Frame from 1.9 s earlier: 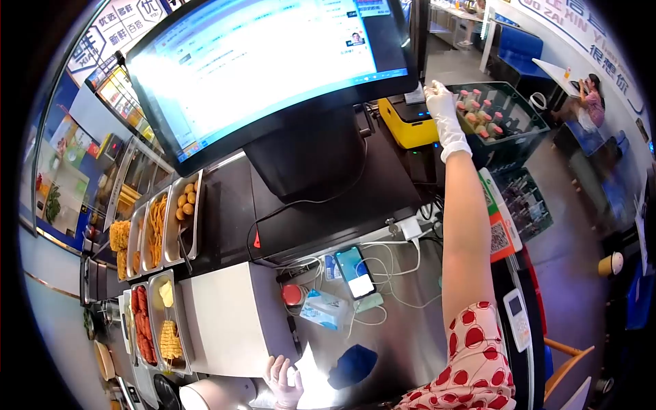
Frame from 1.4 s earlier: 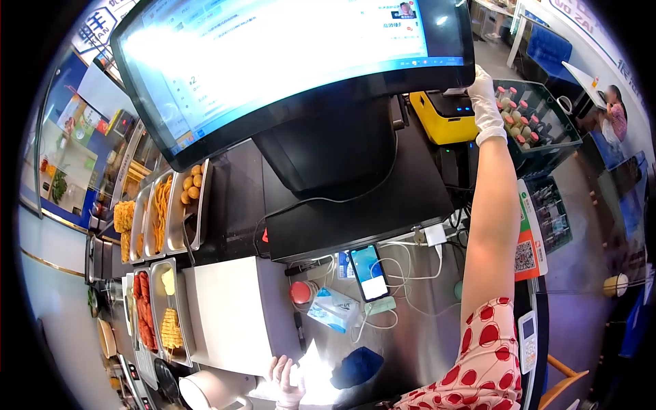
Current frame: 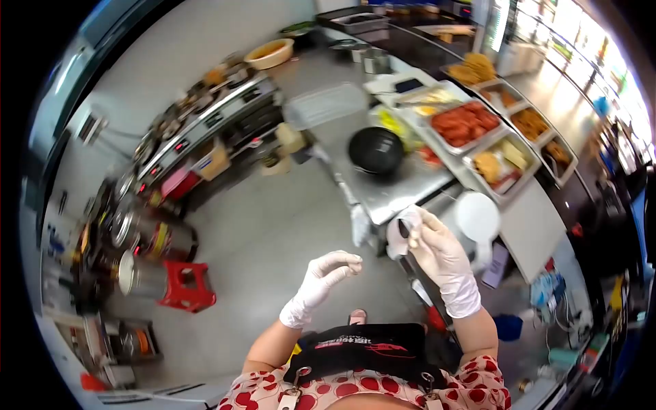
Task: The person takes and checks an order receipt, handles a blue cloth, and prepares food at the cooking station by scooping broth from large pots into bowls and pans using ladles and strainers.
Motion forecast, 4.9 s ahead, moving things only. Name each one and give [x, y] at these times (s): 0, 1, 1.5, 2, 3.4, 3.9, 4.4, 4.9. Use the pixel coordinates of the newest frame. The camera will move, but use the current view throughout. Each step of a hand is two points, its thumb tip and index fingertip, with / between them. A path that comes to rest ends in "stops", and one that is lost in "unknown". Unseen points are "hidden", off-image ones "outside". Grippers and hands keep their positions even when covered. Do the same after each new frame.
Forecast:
white order receipt: [401, 232] [235, 136] [249, 94] [282, 81] [285, 76] stops
left hand: [350, 271]/[359, 262] [217, 128]/[225, 128] [236, 82]/[241, 81] [276, 71]/[279, 68] [277, 73]/[278, 67] [275, 71]/[277, 65] [266, 90]/[267, 89] [255, 111]/[253, 115]
right hand: [427, 228]/[411, 209] [239, 126]/[237, 124] [252, 93]/[254, 89] [281, 77]/[286, 76] [293, 59]/[294, 60] [293, 59]/[295, 59] [296, 68]/[297, 66] [284, 78]/[284, 77]

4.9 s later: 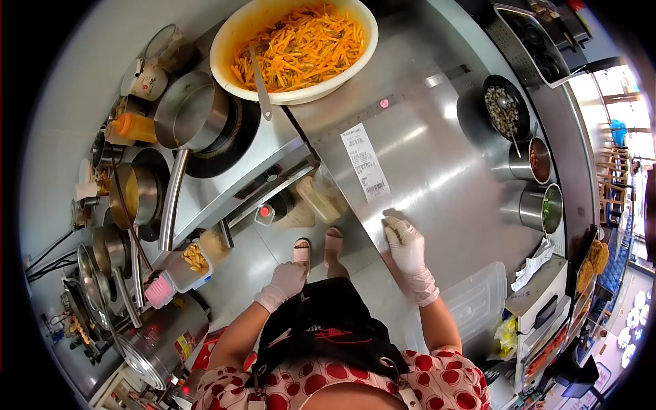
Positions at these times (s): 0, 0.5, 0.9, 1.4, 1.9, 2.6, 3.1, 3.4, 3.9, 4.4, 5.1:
blue cloth: hidden hidden hidden [495, 396] [495, 396] [493, 396] outside outside [339, 400] [275, 344] [323, 303]
left hand: [304, 275]/[300, 276] [307, 295]/[303, 291] [311, 324]/[308, 315] [354, 346]/[353, 336] [404, 382]/[401, 376] [397, 389]/[393, 382] [423, 398]/[419, 391] [390, 402]/[397, 398] [323, 403]/[320, 397] [279, 337]/[286, 334] [340, 291]/[341, 274]
right hand: [389, 228]/[389, 220] [386, 299]/[388, 294] [396, 370]/[398, 364] [451, 409]/[447, 407] [480, 404]/[479, 405] [490, 395]/[492, 394] outside/[449, 409] outside [369, 405]/[363, 403] [287, 391]/[274, 383] [320, 255]/[327, 240]

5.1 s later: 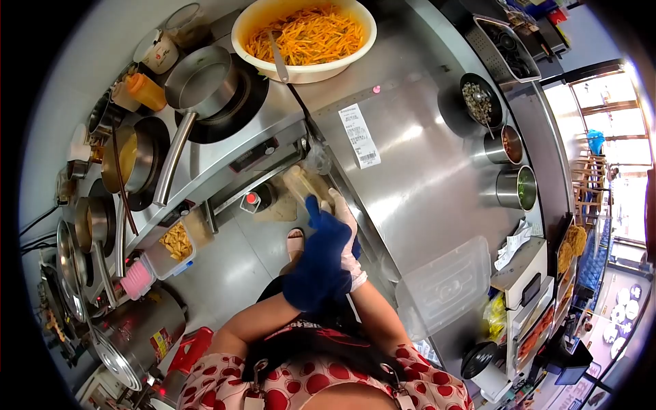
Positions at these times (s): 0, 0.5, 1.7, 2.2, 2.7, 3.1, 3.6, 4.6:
blue cloth: [321, 258] [305, 252] [332, 239] [335, 235] [332, 235] [332, 233] [325, 246] [315, 241]
left hand: [340, 241]/[340, 227] [326, 233]/[318, 221] [361, 210]/[361, 205] [351, 195]/[353, 199] [350, 190]/[353, 196] [349, 186]/[359, 193] [347, 219]/[345, 204] [373, 250]/[369, 243]
right hand: [321, 206]/[327, 193] [315, 236]/[310, 234] [344, 223]/[339, 219] [349, 212]/[346, 208] [346, 210]/[341, 207] [344, 210]/[339, 208] [339, 228]/[338, 217] [355, 233]/[359, 217]

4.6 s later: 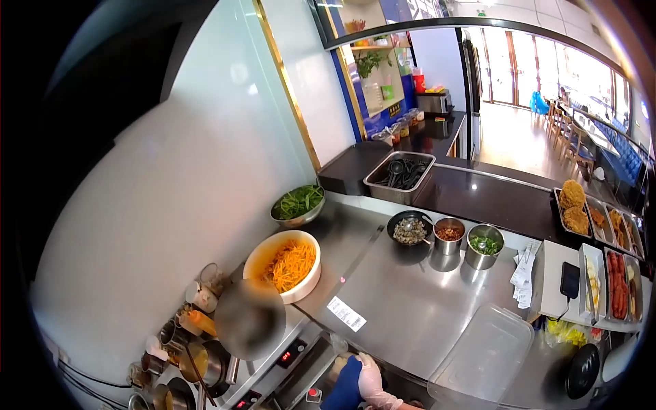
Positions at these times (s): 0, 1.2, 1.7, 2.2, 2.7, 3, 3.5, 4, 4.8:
blue cloth: [344, 386] [397, 329] [407, 326] [430, 334] [438, 335] [436, 342] stops
clear plastic lid: [484, 359] [484, 359] [477, 370] [508, 392] hidden outside outside [426, 393] hidden
left hand: [369, 369]/[367, 366] [386, 305]/[385, 296] [434, 348]/[445, 336] [462, 358]/[474, 344] [458, 368]/[468, 354] [423, 407]/[431, 398] outside outside outside
right hand: [358, 366]/[356, 356] [455, 330]/[458, 324] [452, 409]/[458, 401] outside unknown

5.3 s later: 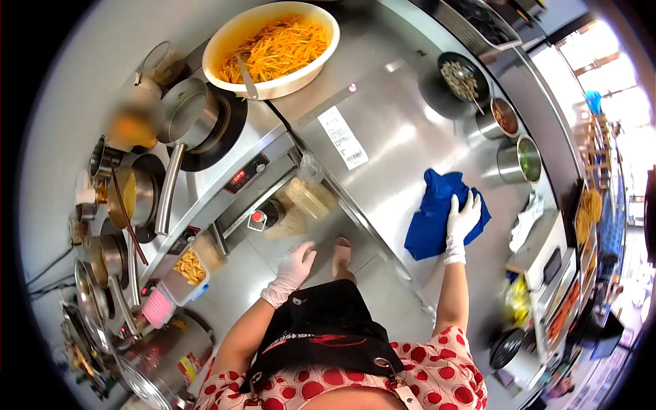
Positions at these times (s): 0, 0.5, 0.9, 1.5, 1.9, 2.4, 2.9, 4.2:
blue cloth: [441, 213] [440, 213] [432, 199] [427, 184] [427, 184] [411, 185] [414, 185] [418, 191]
left hand: [314, 255]/[314, 247] [358, 189]/[358, 178] [355, 188]/[353, 174] [354, 188]/[353, 173] [355, 187]/[353, 172] [363, 184]/[363, 170] [372, 177]/[370, 163] [372, 179]/[369, 165]
right hand: [454, 196]/[471, 192] [447, 174]/[452, 170] [417, 156]/[418, 151] [366, 156]/[367, 152] [366, 162]/[366, 155] [406, 158]/[405, 152] [397, 166]/[396, 159] [450, 153]/[454, 153]

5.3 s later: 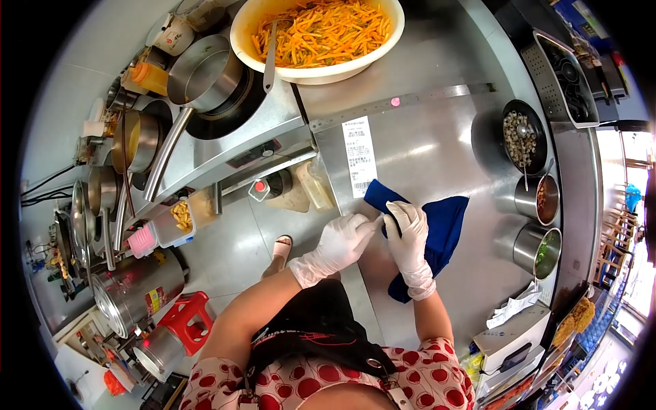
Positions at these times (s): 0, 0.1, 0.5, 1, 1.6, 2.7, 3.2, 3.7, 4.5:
left hand: [368, 234]/[371, 227] [361, 236]/[363, 232] [331, 252]/[334, 249] [399, 282]/[412, 270] [388, 295]/[395, 288] [355, 225]/[357, 214] [353, 220]/[356, 211] [352, 220]/[355, 212] [358, 219]/[361, 196]
right hand: [388, 217]/[390, 206] [382, 221]/[383, 211] [390, 235]/[390, 229] [454, 241]/[461, 239] [462, 241]/[466, 240] [377, 205]/[373, 193] [377, 205]/[373, 193] [379, 208]/[375, 201] [392, 204]/[395, 203]

